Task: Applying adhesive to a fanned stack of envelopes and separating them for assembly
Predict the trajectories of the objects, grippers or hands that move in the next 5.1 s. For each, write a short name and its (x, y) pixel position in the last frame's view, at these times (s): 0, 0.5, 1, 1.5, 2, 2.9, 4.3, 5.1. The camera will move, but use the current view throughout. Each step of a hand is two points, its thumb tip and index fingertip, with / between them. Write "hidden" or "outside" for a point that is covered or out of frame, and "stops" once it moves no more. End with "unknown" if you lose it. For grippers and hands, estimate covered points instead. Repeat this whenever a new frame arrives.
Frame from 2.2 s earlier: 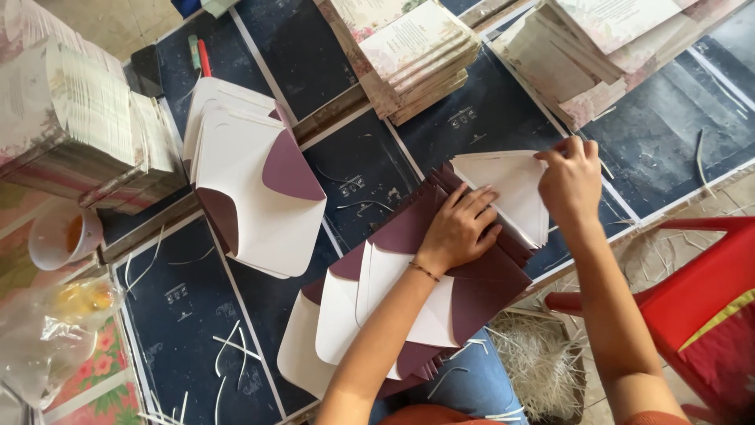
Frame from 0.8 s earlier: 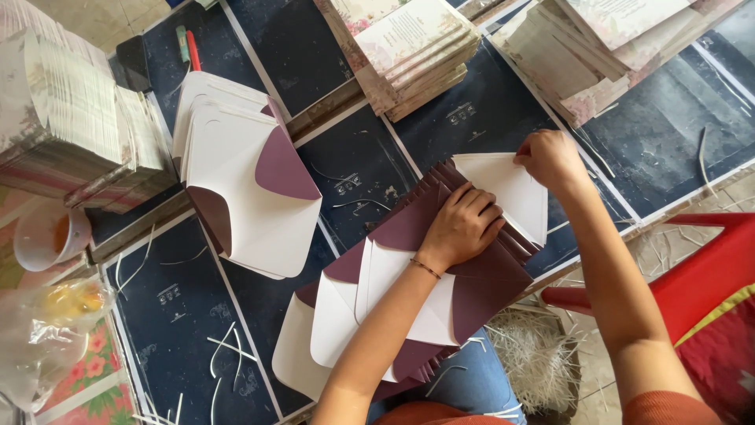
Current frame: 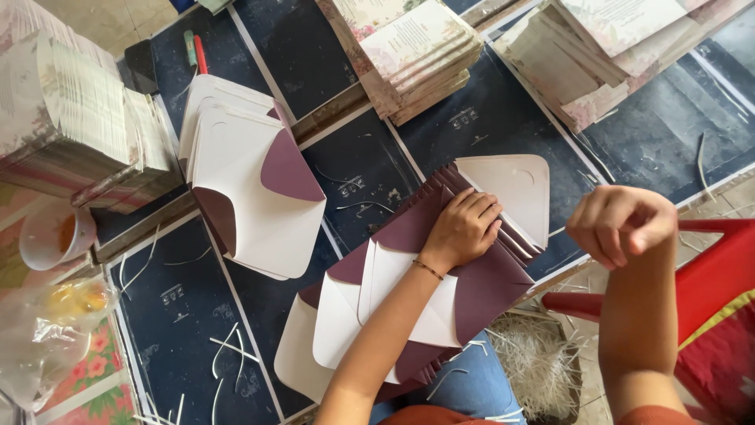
white adhesive backing strip: hidden hidden (678, 374) (627, 333) (635, 332) (642, 320) (648, 345) (647, 348)
right hand: (634, 250)/(624, 265) (484, 169)/(505, 183) (568, 291)/(584, 299) (513, 169)/(520, 160) (514, 171)/(523, 162) (525, 186)/(532, 170) (526, 210)/(548, 207) (534, 169)/(496, 183)

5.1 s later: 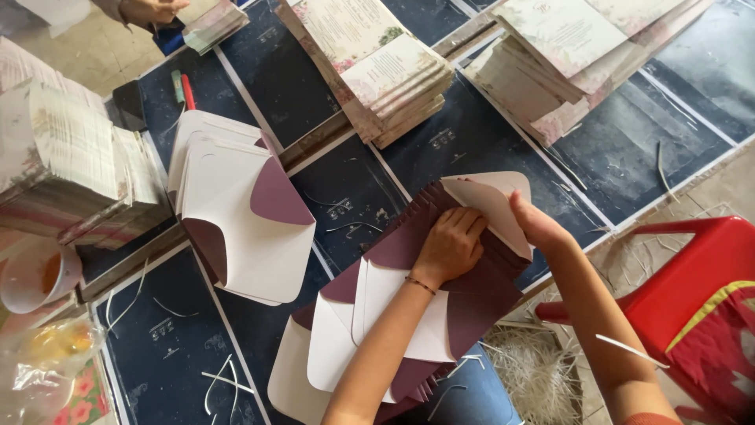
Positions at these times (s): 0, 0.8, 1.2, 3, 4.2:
stack of folded purple envelopes: (403, 297) (403, 299) (399, 305) (334, 261) (279, 362)
white adhesive backing strip: (631, 349) (640, 349) (618, 358) hidden hidden
left hand: (480, 237)/(486, 223) (489, 238)/(490, 227) (476, 259)/(476, 242) outside/(209, 424) (249, 405)/(183, 374)
right hand: (509, 184)/(476, 200) (536, 188)/(512, 183) (443, 225)/(436, 202) (376, 323)/(358, 331) (318, 356)/(329, 289)

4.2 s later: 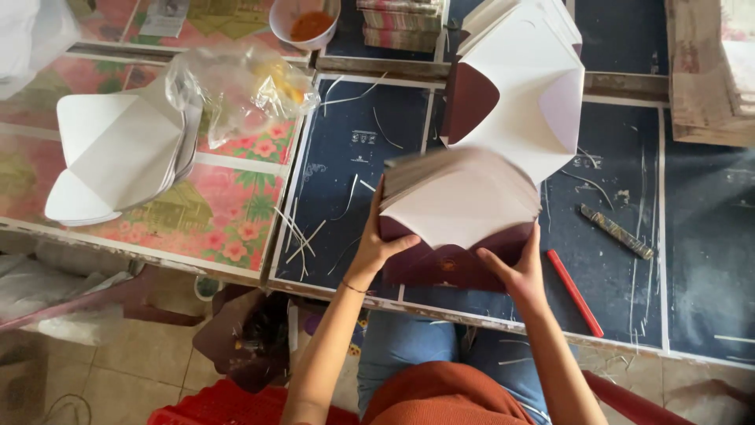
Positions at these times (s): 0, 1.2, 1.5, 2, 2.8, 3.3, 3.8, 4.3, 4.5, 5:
stack of folded purple envelopes: (458, 230) (454, 247) (450, 247) (460, 265) (405, 230) (405, 225) (399, 214) (405, 221) stops
left hand: (425, 241)/(388, 176) (406, 269)/(387, 218) (399, 250)/(380, 214) (400, 260)/(392, 223) (380, 277)/(363, 282) (384, 279)/(361, 280) (412, 252)/(388, 211) (396, 256)/(387, 216) (394, 252)/(395, 229) (366, 263)/(363, 258)
right hand: (482, 251)/(529, 208) (492, 278)/(522, 229) (474, 281)/(505, 231) (495, 269)/(502, 247) (411, 253)/(438, 169) (439, 232)/(462, 178) (442, 228)/(455, 190) stops

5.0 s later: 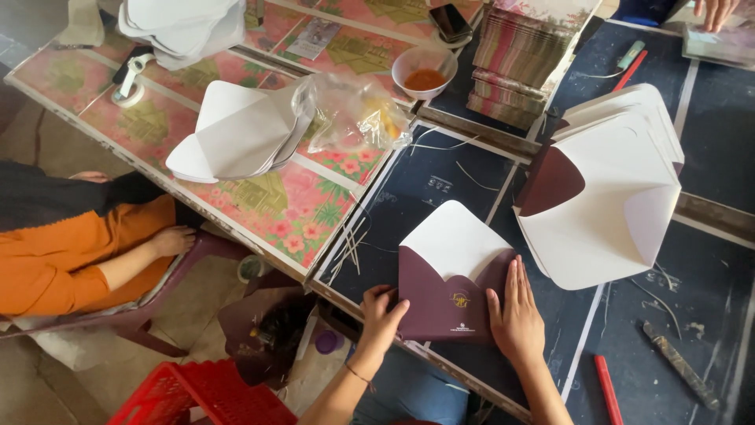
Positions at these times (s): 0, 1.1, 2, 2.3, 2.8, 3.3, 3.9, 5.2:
stack of folded purple envelopes: (455, 276) (462, 277) outside outside hidden hidden hidden hidden
red stick tool: (609, 392) (609, 392) (609, 392) (609, 392) (609, 392) (616, 396) (714, 196) (614, 109)
left hand: (406, 301)/(403, 296) (425, 291)/(421, 291) outside outside (201, 317)/(188, 313) (564, 216)/(565, 186) (619, 220)/(629, 185) (598, 245)/(606, 208)
right hand: (491, 291)/(514, 261) (503, 293)/(523, 261) (512, 294)/(519, 270) (504, 293)/(514, 267) (509, 301)/(518, 273) (593, 405)/(634, 395) (694, 228)/(699, 222) (603, 136)/(602, 127)

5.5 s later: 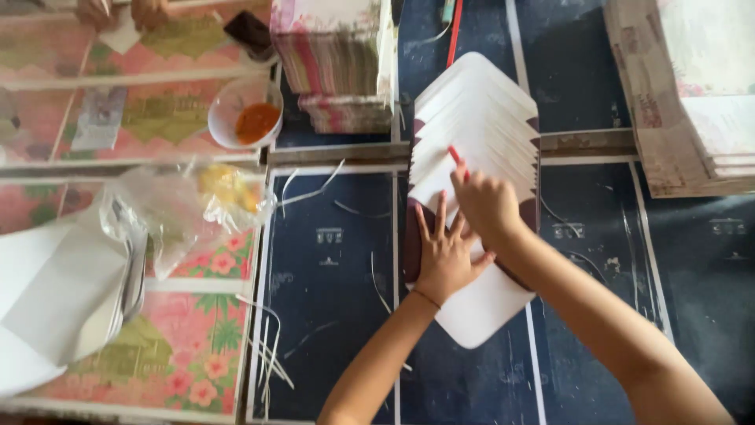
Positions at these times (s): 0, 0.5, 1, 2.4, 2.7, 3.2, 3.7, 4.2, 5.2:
red stick tool: (460, 165) (449, 157) (522, 165) (488, 188) (498, 177) (501, 175) (500, 173) (487, 122) (474, 94)
right hand: (469, 185)/(461, 169) (462, 175)/(454, 161) (523, 180)/(526, 172) (495, 217)/(493, 195) (503, 197)/(508, 192) (505, 196)/(512, 186) (508, 193)/(513, 185) (492, 141)/(501, 127) (483, 112)/(487, 101)

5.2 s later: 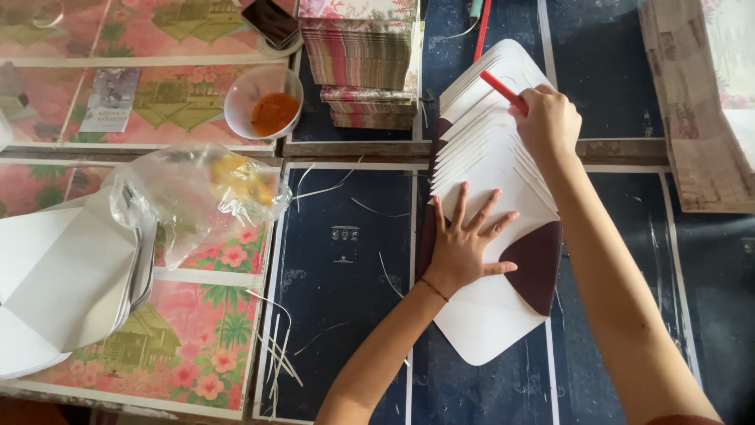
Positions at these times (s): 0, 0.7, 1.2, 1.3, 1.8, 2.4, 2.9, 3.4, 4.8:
stack of open white envelopes with purple flaps: (495, 203) (495, 208) (498, 204) (499, 207) (493, 205) (496, 202) (491, 216) (488, 219) (481, 239)
red stick tool: (505, 93) (491, 84) (494, 69) (493, 72) (481, 63) (515, 23) (491, 123) (498, 145) (474, 93)
left hand: (517, 271)/(517, 212) (519, 268)/(517, 207) (520, 263)/(519, 204) (520, 264)/(519, 204) (520, 250)/(517, 191) (514, 229)/(517, 181) (509, 250)/(510, 205) (503, 268)/(506, 221) (492, 277)/(504, 222)
right hand: (512, 113)/(516, 102) (507, 98)/(509, 90) (507, 90)/(509, 75) (508, 90)/(508, 76) (501, 79)/(498, 71) (523, 27)/(517, 21) (496, 128)/(491, 112) (507, 153)/(502, 134) (482, 102)/(478, 99)

